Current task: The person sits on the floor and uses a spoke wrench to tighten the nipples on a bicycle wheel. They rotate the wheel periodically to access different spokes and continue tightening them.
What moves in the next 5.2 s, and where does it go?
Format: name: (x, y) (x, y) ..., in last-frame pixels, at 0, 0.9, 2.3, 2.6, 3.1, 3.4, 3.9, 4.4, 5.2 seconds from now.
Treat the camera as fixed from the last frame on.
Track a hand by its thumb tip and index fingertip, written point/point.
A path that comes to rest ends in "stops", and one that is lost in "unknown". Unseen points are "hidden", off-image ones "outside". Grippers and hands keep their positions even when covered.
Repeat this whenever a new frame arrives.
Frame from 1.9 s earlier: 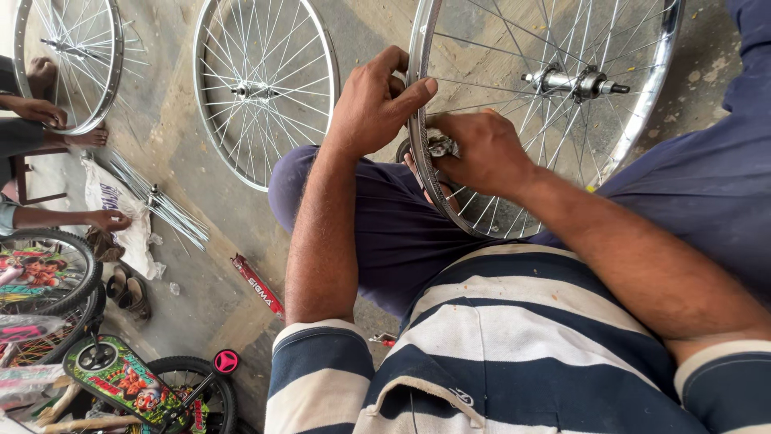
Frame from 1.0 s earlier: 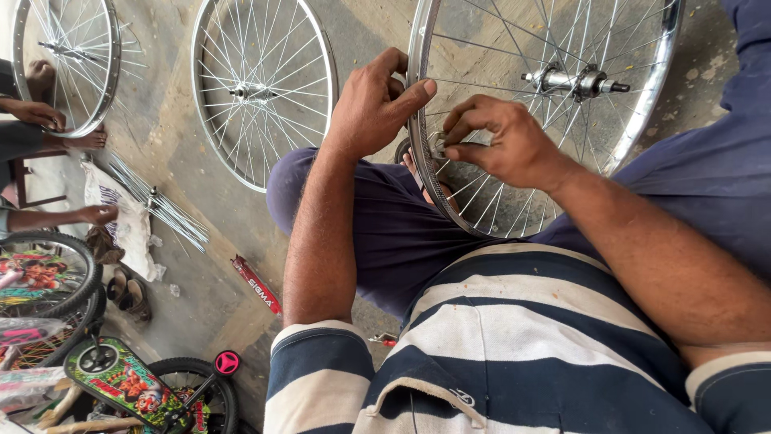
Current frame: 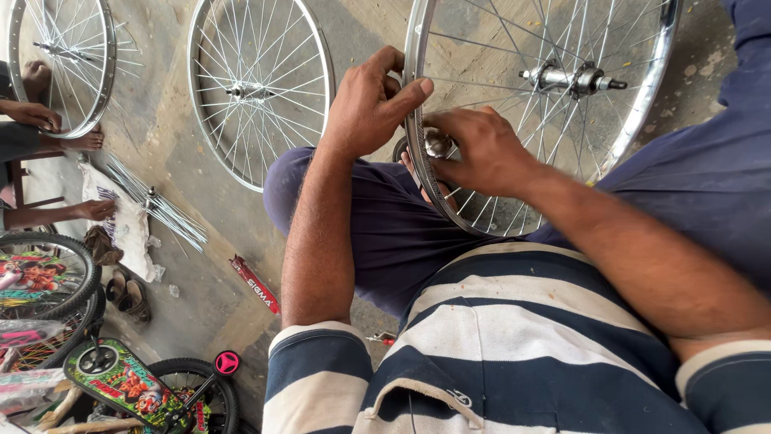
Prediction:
small round metal spoke wrench: (436, 142) (432, 141) (426, 151) (427, 153) (431, 157) (434, 155) (430, 158) (438, 153) (437, 153)
right hand: (434, 161)/(434, 131) (429, 162)/(435, 145) (428, 161)/(423, 150) (430, 174)/(424, 144) (439, 173)/(436, 150) (429, 173)/(428, 144) (429, 173)/(426, 152) (435, 170)/(442, 150) (435, 170)/(436, 144)

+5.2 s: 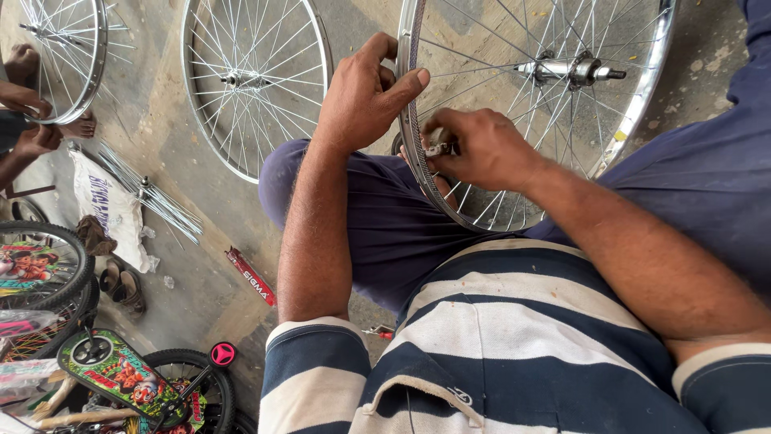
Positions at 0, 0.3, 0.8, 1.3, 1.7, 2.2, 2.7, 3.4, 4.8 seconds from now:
small round metal spoke wrench: (438, 147) (441, 146) (431, 150) (425, 138) (436, 141) (430, 141) (434, 142) stops
left hand: (424, 74)/(400, 61) (424, 73)/(400, 62) (425, 16)/(398, 16) (419, 70)/(395, 62) (421, 62)/(401, 67) (423, 61)/(401, 67) (423, 61)/(401, 65) (424, 59)/(404, 61) (423, 21)/(404, 9)
right hand: (436, 164)/(438, 138) (435, 165)/(441, 139) (440, 163)/(440, 149) (430, 147)/(431, 141) (430, 158)/(429, 129) (433, 164)/(428, 133) (429, 161)/(431, 140) (429, 163)/(429, 138) (442, 163)/(446, 145)

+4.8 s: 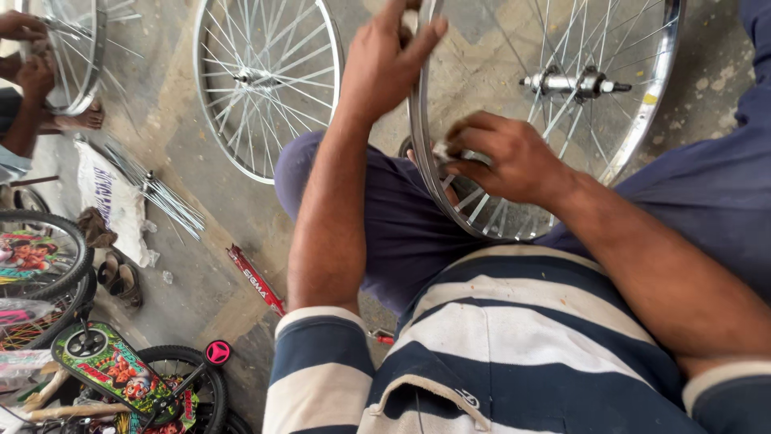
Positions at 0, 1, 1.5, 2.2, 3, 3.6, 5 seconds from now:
left hand: (437, 30)/(418, 17) (432, 76)/(407, 95) stops
right hand: (449, 168)/(454, 150) (437, 165)/(441, 144) (434, 164)/(432, 137) (436, 161)/(436, 140) (437, 164)/(446, 146) (431, 164)/(431, 146) (432, 169)/(432, 137)

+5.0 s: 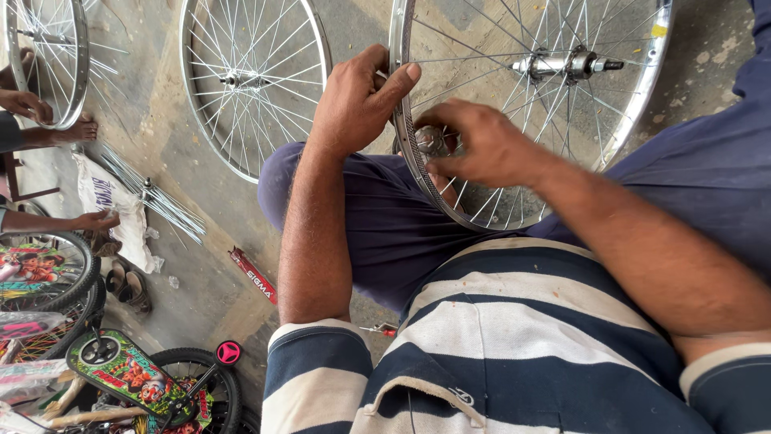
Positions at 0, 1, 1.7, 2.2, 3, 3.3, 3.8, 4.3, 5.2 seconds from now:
small round metal spoke wrench: (431, 140) (454, 114) (429, 131) (433, 134) stops
left hand: (417, 65)/(394, 85) (415, 57)/(389, 51) (421, 71)/(394, 98) (423, 74)/(397, 100) stops
right hand: (426, 163)/(424, 130) (459, 139)/(459, 119) (424, 146)/(425, 120) (429, 146)/(433, 122) (433, 147)/(436, 124) (429, 150)/(436, 135) (432, 153)/(432, 125) (429, 156)/(430, 133) (432, 151)/(436, 123)

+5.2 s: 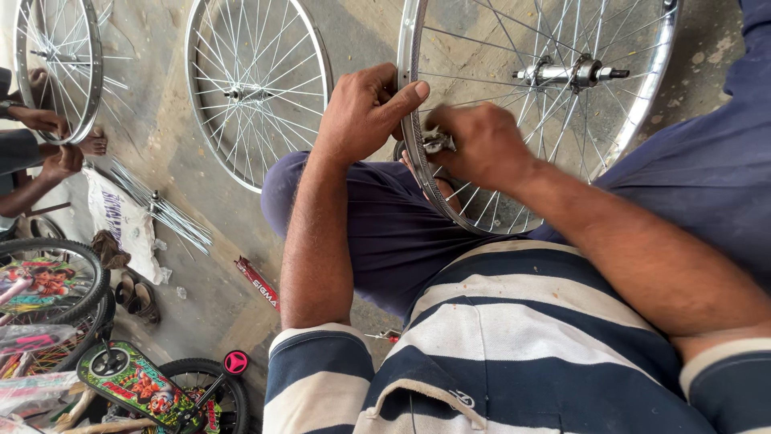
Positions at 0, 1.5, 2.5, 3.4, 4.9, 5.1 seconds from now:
small round metal spoke wrench: (435, 141) (451, 150) (431, 153) (430, 148) (426, 151) (433, 153)
left hand: (426, 84)/(400, 107) (409, 104)/(379, 68) (399, 62)/(387, 104) (397, 63)/(389, 102) stops
right hand: (432, 157)/(435, 130) (453, 174)/(456, 154) (431, 170)/(435, 143) (425, 172)/(422, 145) (428, 167)/(430, 149) (432, 173)/(428, 135)

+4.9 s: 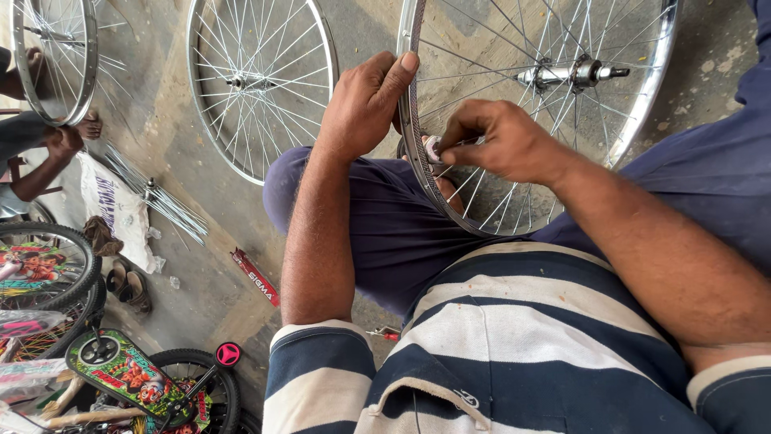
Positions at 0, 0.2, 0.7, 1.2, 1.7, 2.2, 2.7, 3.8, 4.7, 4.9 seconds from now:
small round metal spoke wrench: (432, 148) (438, 151) (465, 124) (427, 142) (438, 144) (435, 146) (431, 144) (430, 146) (450, 137) (428, 150)
left hand: (411, 54)/(401, 94) (408, 55)/(398, 93) (417, 68)/(397, 28) (417, 94)/(394, 56) (418, 80)/(399, 67) (417, 82)/(398, 66) (417, 81)/(397, 66) (417, 81)/(397, 69) (414, 86)/(387, 109) (410, 84)/(392, 120)
right hand: (433, 164)/(436, 147) (437, 171)/(434, 133) (450, 145)/(458, 130) (427, 150)/(425, 141) (429, 161)/(432, 135) (429, 164)/(427, 130) (427, 165)/(432, 145) (429, 165)/(429, 144) (446, 159)/(451, 141) (428, 163)/(432, 151)

